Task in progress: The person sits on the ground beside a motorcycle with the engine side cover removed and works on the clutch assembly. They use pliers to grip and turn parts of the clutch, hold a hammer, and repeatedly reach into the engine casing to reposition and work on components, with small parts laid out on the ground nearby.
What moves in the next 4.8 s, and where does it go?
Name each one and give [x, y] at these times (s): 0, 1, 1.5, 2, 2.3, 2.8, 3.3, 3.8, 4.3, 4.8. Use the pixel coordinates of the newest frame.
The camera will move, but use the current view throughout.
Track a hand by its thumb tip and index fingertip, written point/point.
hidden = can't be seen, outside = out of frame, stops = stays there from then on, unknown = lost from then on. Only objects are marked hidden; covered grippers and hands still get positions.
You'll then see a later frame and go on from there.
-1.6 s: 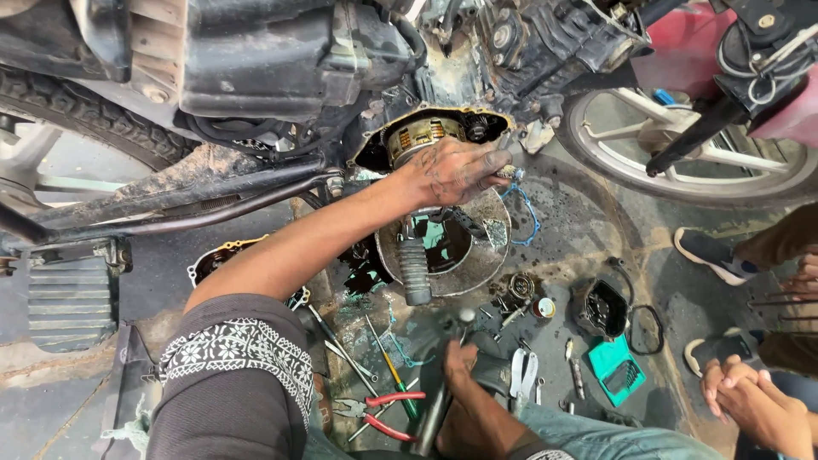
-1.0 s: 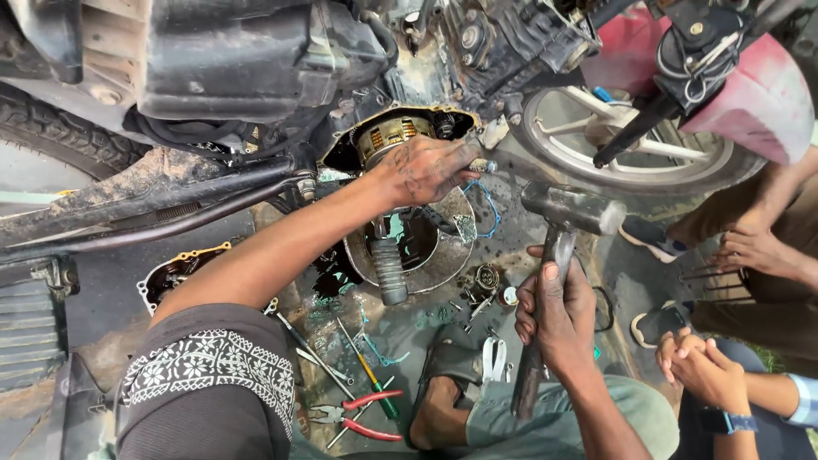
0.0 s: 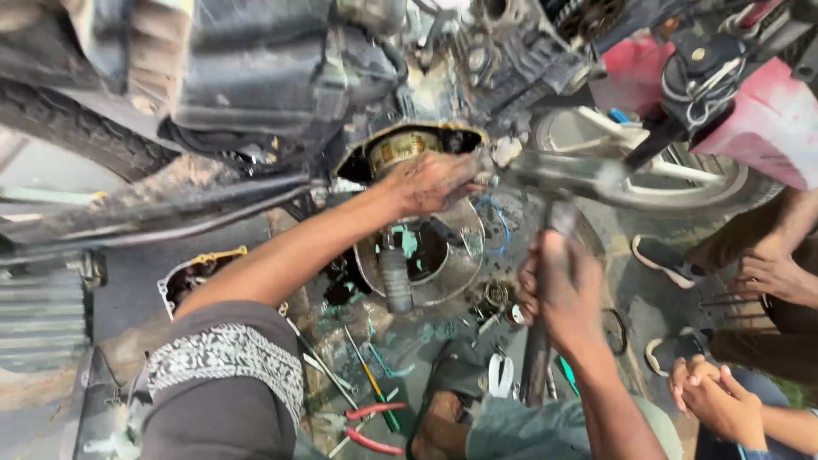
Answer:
metal-handled sledge hammer: [555, 243] [576, 324] [556, 323] [542, 318] [530, 316] [546, 264] [725, 344] [542, 312] [537, 315] [527, 315]
steel socket wrench with sliding bar: [465, 180] [454, 213] [470, 220] [483, 203] [481, 187] [480, 186] [476, 190] [456, 232] [455, 221] [477, 214]
left hand: [480, 193]/[486, 168] [468, 237]/[492, 232] [469, 230]/[497, 220] [484, 212]/[507, 194] [496, 206]/[504, 181] [494, 201]/[499, 176] [486, 202]/[495, 177] [462, 243]/[480, 239] [467, 235]/[501, 224] [477, 221]/[503, 212]
right hand: [560, 245]/[542, 255] [586, 325]/[556, 341] [568, 319]/[538, 338] [547, 318]/[526, 338] [537, 312]/[517, 332] [560, 255]/[528, 269] [752, 346]/[673, 312] [547, 299]/[522, 320] [548, 307]/[522, 328] [534, 307]/[510, 327]

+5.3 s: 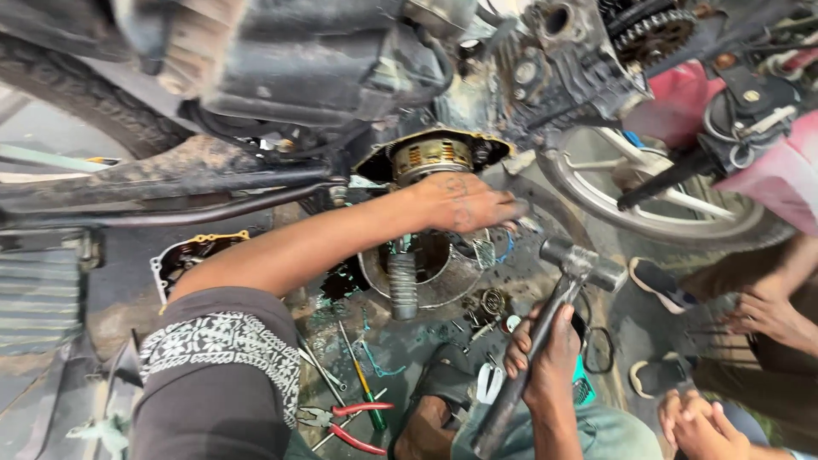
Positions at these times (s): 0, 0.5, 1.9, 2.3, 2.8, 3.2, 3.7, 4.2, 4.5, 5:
metal-handled sledge hammer: [551, 316] [552, 303] [544, 317] [530, 317] [518, 312] [516, 305] [515, 304] [508, 294] [508, 296] [521, 294]
steel socket wrench with sliding bar: [496, 211] [496, 209] [461, 217] [466, 224] [465, 214] [468, 211] [467, 206] [465, 202] [484, 200] [465, 238]
left hand: [509, 234]/[512, 211] [511, 225]/[507, 206] [467, 236]/[480, 228] [473, 242]/[487, 233] [477, 228]/[486, 226] [478, 224]/[487, 222] [477, 224]/[488, 221] [474, 211]/[490, 213] [487, 220]/[502, 214] [486, 242]/[486, 235]
right hand: [569, 308]/[530, 315] [577, 297]/[531, 298] [570, 300]/[534, 311] [551, 299]/[519, 311] [538, 299]/[506, 312] [534, 294]/[504, 310] [533, 291]/[502, 310] [524, 287]/[493, 303] [526, 285]/[497, 299] [549, 269]/[515, 283]

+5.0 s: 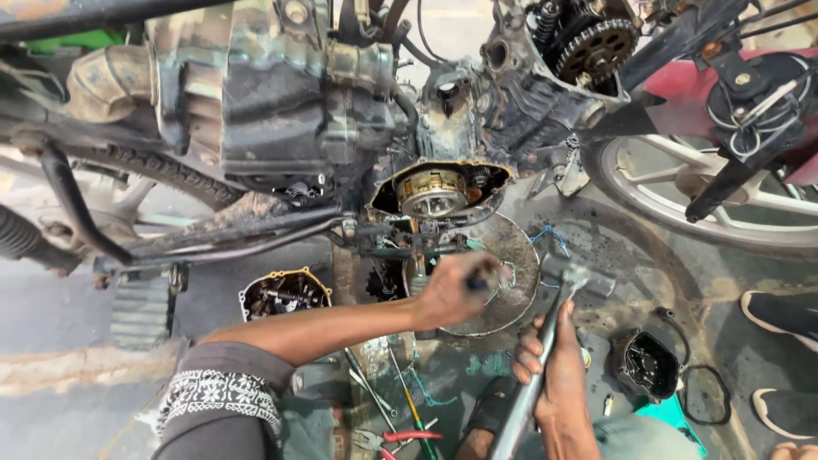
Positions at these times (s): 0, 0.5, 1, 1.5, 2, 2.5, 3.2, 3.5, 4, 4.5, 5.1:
metal-handled sledge hammer: [547, 335] [550, 325] [576, 332] [601, 328] [624, 336] [613, 349] [543, 351] [535, 350] [560, 344] [593, 358] [576, 365]
steel socket wrench with sliding bar: [478, 277] [405, 240] [398, 233] [491, 241] [480, 246] [480, 256] [493, 250] [500, 247] [487, 246] [492, 259] [477, 271]
left hand: [499, 281]/[500, 275] [432, 216]/[423, 221] [403, 212]/[420, 222] [501, 232]/[495, 220] [503, 269]/[522, 266] [505, 280]/[526, 263] [508, 274]/[520, 247] [514, 264]/[515, 237] [510, 265]/[510, 239] [504, 273]/[510, 254] [488, 289]/[507, 288]
right hand: [576, 309]/[540, 323] [605, 286]/[552, 296] [637, 291]/[584, 299] [661, 293]/[608, 299] [680, 302]/[629, 310] [670, 312]/[619, 321] [563, 349]/[529, 350] [542, 345]/[523, 349] [565, 338]/[547, 345] [597, 344]/[567, 354] [599, 350]/[563, 363]

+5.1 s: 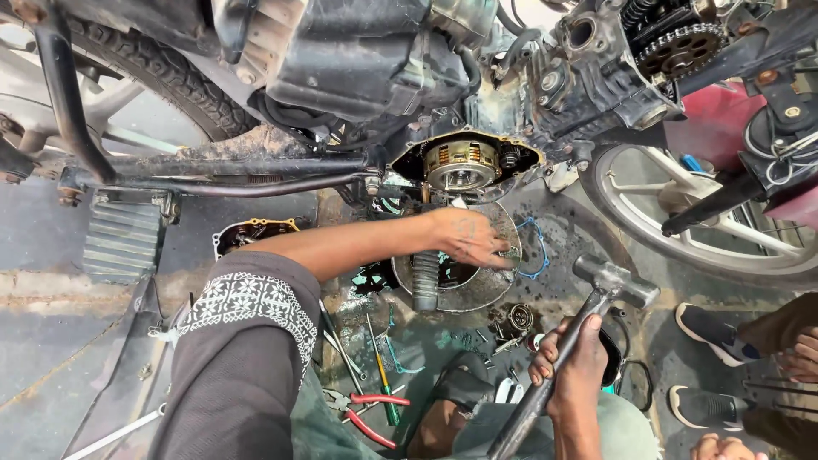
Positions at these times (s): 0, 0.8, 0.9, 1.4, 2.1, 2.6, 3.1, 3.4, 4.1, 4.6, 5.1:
metal-handled sledge hammer: [575, 332] [561, 323] [565, 323] [561, 308] [620, 370] [573, 339] [558, 340] [529, 322] [535, 328] [547, 323] [573, 333]
steel socket wrench with sliding bar: [481, 235] [517, 207] [518, 212] [523, 214] [530, 224] [489, 236] [504, 227] [483, 212] [497, 217] [510, 224] [505, 220]
left hand: [489, 254]/[508, 255] [514, 213]/[563, 209] [509, 215]/[559, 214] [521, 227]/[548, 212] [533, 236]/[550, 216] [489, 250]/[506, 247] [500, 234]/[526, 228] [473, 216]/[511, 219] [484, 218]/[525, 215] [512, 233]/[536, 221] [488, 223]/[527, 217]
right hand: [601, 320]/[561, 330] [586, 314]/[550, 326] [590, 311]/[552, 320] [601, 304]/[552, 303] [665, 371]/[616, 349] [609, 313]/[567, 321] [588, 315]/[547, 325] [561, 305]/[514, 314] [577, 309]/[528, 311] [592, 314]/[545, 314] [616, 323]/[564, 321]

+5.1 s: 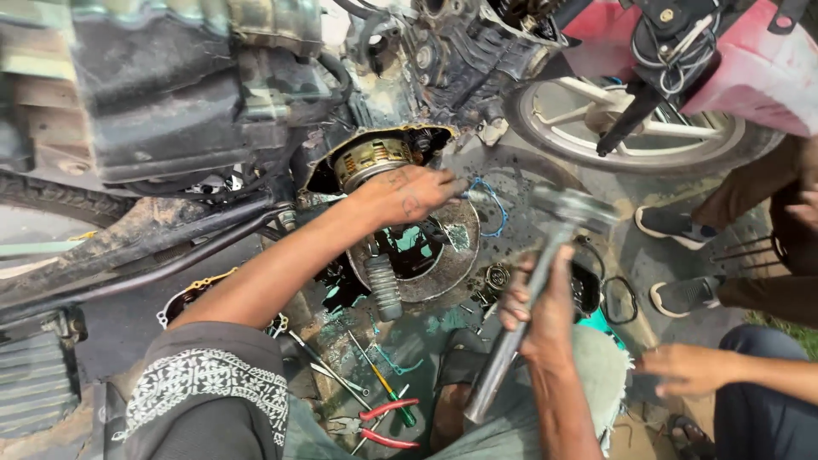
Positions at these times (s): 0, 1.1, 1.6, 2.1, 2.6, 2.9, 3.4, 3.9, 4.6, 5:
metal-handled sledge hammer: [537, 277] [539, 288] [542, 293] [509, 293] [514, 296] [506, 297] [520, 292] [521, 286] [505, 290] [504, 291]
steel socket wrench with sliding bar: [442, 190] [426, 221] [387, 236] [316, 204] [328, 202] [342, 209] [406, 199] [416, 209] [417, 212] [426, 203]
left hand: [427, 199]/[462, 180] [431, 238]/[446, 226] [413, 241]/[419, 232] [340, 201]/[345, 189] [342, 187]/[339, 185] [369, 199]/[353, 194] [428, 219]/[439, 204] [430, 228]/[448, 194] [439, 238]/[449, 202] [446, 221]/[447, 199]
right hand: [572, 254]/[526, 269] [557, 256]/[529, 280] [558, 259]/[530, 284] [523, 260]/[499, 291] [525, 259]/[502, 290] [517, 259]/[495, 289] [533, 254]/[510, 284] [534, 256]/[510, 282] [517, 257]/[494, 283] [520, 258]/[494, 285]

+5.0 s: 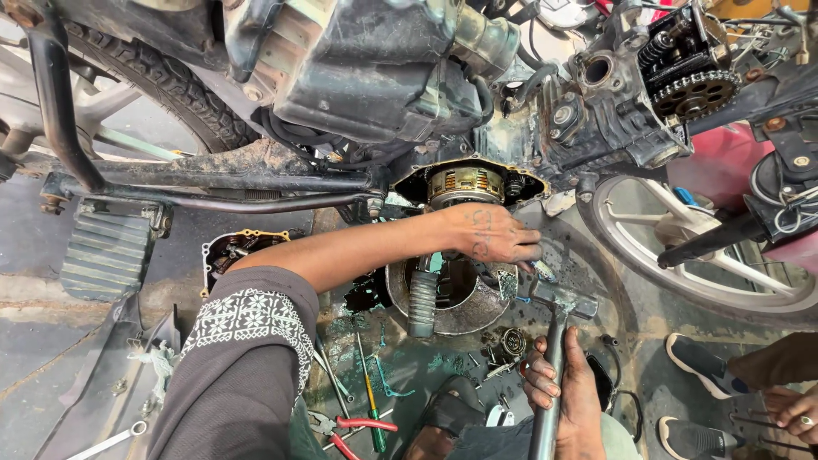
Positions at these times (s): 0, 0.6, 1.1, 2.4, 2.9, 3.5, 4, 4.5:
metal-handled sledge hammer: [552, 355] [558, 350] [568, 350] [566, 350] [560, 352] [556, 350] [548, 344] [539, 336]
left hand: [524, 268]/[532, 248] [524, 257]/[533, 238] [526, 258]/[539, 236] [506, 257]/[537, 267] [510, 246]/[546, 246] [508, 243]/[554, 247] [504, 242]/[550, 243] [501, 239]/[538, 239]
right hand: [578, 330]/[544, 346] [593, 349]/[546, 339] [595, 347]/[547, 341] [597, 342]/[552, 346] [600, 343]/[549, 347] [596, 336]/[549, 336] [603, 343]/[559, 346] [575, 323]/[533, 336]

